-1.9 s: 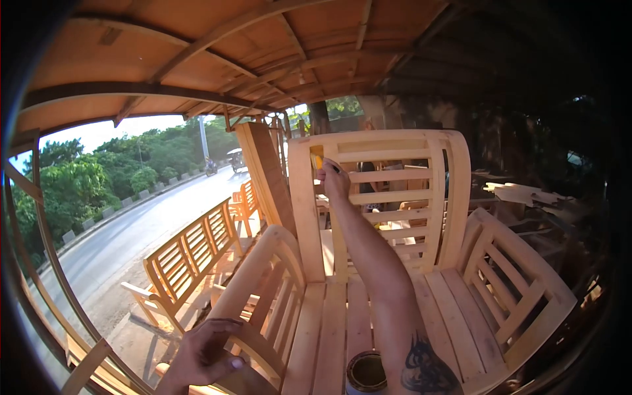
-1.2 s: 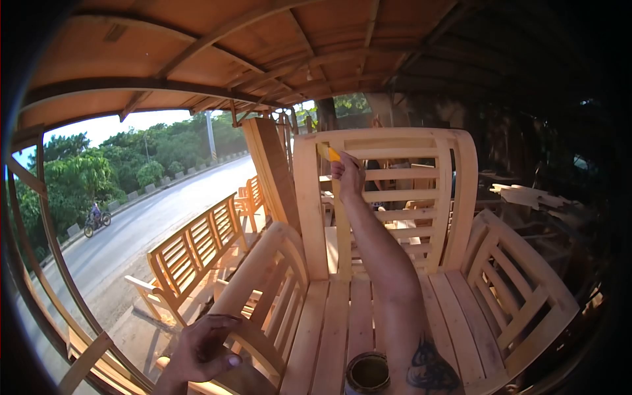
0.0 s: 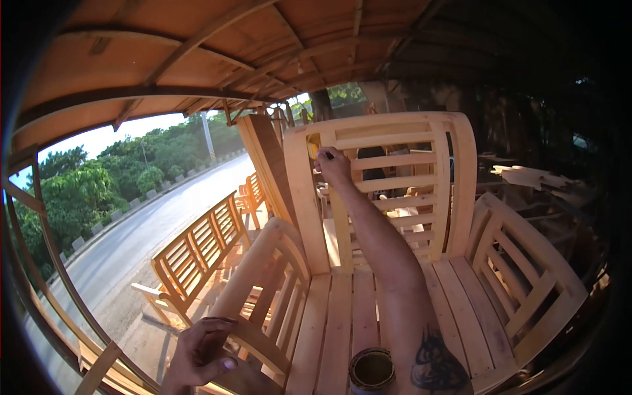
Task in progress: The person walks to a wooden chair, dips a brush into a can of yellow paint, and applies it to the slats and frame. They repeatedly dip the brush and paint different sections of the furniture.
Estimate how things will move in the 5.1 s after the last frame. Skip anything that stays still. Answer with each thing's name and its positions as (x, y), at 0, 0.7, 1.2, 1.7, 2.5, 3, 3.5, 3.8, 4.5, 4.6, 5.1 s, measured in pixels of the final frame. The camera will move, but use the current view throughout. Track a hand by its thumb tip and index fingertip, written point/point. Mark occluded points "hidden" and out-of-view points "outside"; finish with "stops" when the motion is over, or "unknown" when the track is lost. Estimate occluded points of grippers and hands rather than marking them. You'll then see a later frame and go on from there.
yellow paintbrush with black tip: (315, 152) (327, 157) (317, 154) (331, 223) (323, 168) (335, 209) (325, 194) (324, 174) (328, 195) (327, 190) (360, 232)
right hand: (318, 150)/(318, 151) (329, 149)/(328, 151) (322, 153)/(321, 155) (333, 218)/(333, 221) (337, 164)/(330, 166) (342, 198)/(339, 201) (327, 191)/(327, 191) (327, 174)/(325, 176) (331, 191)/(330, 191) (333, 192)/(332, 193) (366, 205)/(368, 212)

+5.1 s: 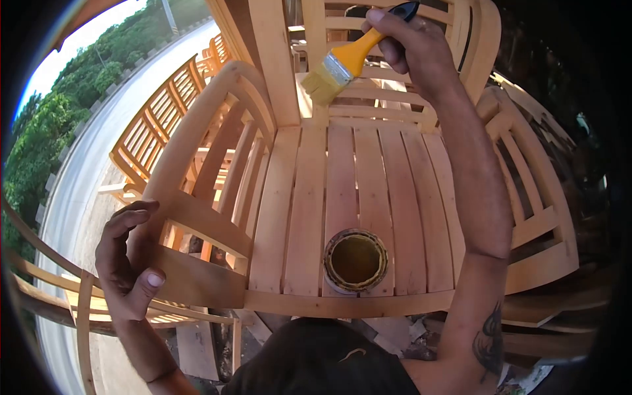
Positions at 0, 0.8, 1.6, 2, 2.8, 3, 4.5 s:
yellow paintbrush with black tip: (354, 55) (363, 243) (388, 200) (397, 186) (390, 222) (390, 224) (395, 225)
open can of yellow paint: (355, 262) (350, 267) (347, 236) (346, 229) stops
left hand: (163, 279)/(142, 211) (357, 300)/(314, 229) (355, 266)/(309, 202) (354, 257)/(308, 193) (407, 316)/(429, 273) (408, 317)/(432, 273) (378, 337)/(406, 305)
right hand: (370, 15)/(369, 32) (353, 255)/(355, 245) (396, 169)/(403, 180) (404, 158)/(411, 168) (400, 227)/(392, 216) (399, 228)/(390, 217) (408, 230)/(399, 219)

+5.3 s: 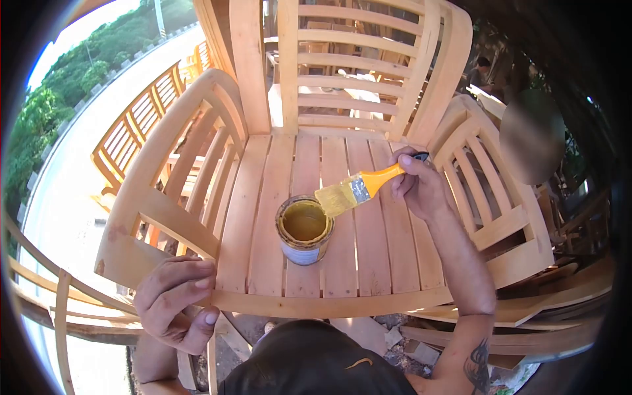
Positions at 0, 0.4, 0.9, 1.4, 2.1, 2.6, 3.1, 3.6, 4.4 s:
yellow paintbrush with black tip: (371, 183) (361, 140) (311, 37) outside outside (273, 36) (274, 52) (275, 69) (275, 81)
left hand: (215, 308)/(203, 283) (127, 267)/(103, 224) (132, 240)/(109, 204) (142, 243)/(117, 201) (134, 243)/(114, 205) (131, 247)/(112, 211) stops
right hand: (404, 156)/(394, 161) (397, 126)/(388, 129) (339, 40)/(333, 41) outside outside (282, 43)/(279, 42) (282, 60)/(280, 58) (283, 73)/(280, 74) (282, 77)/(279, 82)

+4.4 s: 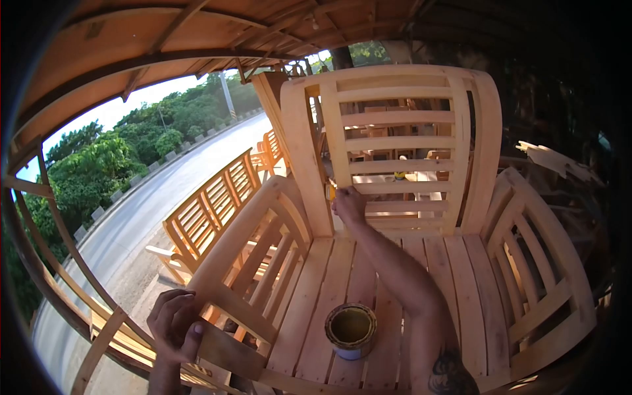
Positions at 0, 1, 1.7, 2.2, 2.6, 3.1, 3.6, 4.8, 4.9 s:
yellow paintbrush with black tip: (332, 193) (339, 224) (337, 229) (341, 217) (338, 230) (338, 232) (343, 190) (334, 181) (336, 200)
right hand: (338, 188)/(336, 193) (343, 218)/(342, 223) (341, 219)/(341, 224) (339, 215)/(339, 219) (338, 222)/(340, 226) (339, 220)/(341, 220) (357, 190)/(352, 189) (344, 180)/(340, 182) (346, 198)/(343, 202)

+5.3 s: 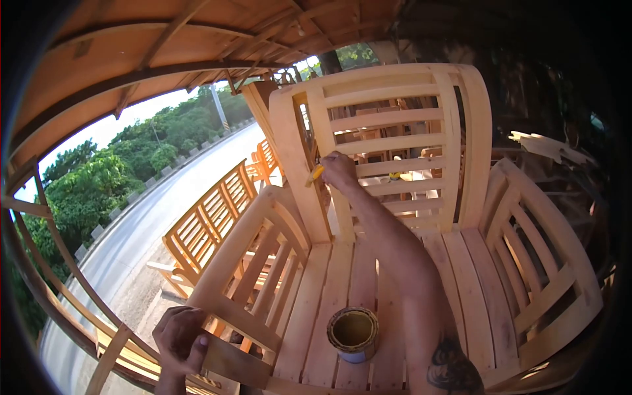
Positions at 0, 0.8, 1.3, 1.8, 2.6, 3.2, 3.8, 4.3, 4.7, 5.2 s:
yellow paintbrush with black tip: (317, 172) (328, 202) (342, 229) (344, 325) (383, 304) (400, 293) (360, 132) (298, 87) (292, 100) (266, 106)
left hand: (204, 339)/(197, 315) (202, 339)/(193, 313) (200, 338)/(193, 314) (209, 344)/(203, 318) (211, 346)/(202, 318) (209, 350)/(198, 324) (193, 358)/(182, 333) (160, 344)/(152, 327) (162, 343)/(157, 327) (168, 348)/(160, 325)
right hand: (323, 158)/(323, 163) (333, 201)/(335, 204) (349, 205)/(354, 206) (337, 326)/(346, 319) (389, 281)/(398, 281) (436, 285)/(423, 284) (376, 128)/(377, 128) (302, 79)/(309, 75) (293, 91)/(301, 85) (263, 110)/(268, 97)

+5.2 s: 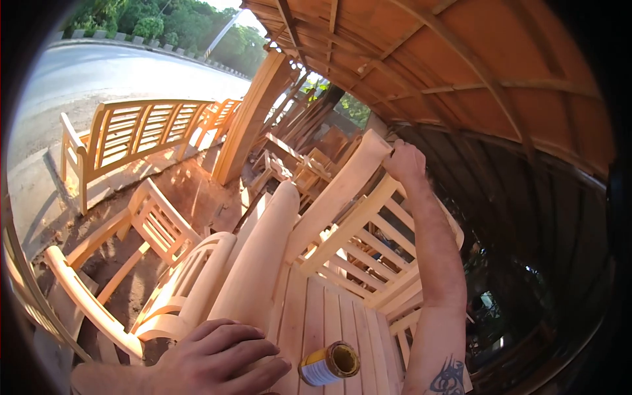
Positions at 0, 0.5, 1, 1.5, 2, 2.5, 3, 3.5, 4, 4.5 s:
yellow paintbrush with black tip: (390, 155) (383, 159) (382, 163) (376, 170) (373, 172) (370, 168) (366, 165) (345, 194) (387, 324) (348, 353)
left hand: outside/(280, 367) outside/(275, 368) outside/(275, 367) outside/(275, 368) outside/(276, 364) outside/(274, 363) outside/(273, 362) (275, 382)/(276, 355) (282, 386)/(278, 348) (280, 384)/(275, 344)
right hand: (388, 157)/(397, 152) (384, 161)/(390, 154) (379, 169)/(389, 162) (376, 176)/(382, 169) (368, 178)/(375, 173) (362, 176)/(372, 170) (363, 169)/(372, 159) (342, 196)/(347, 192) (408, 322)/(405, 316) (355, 357)/(353, 350)

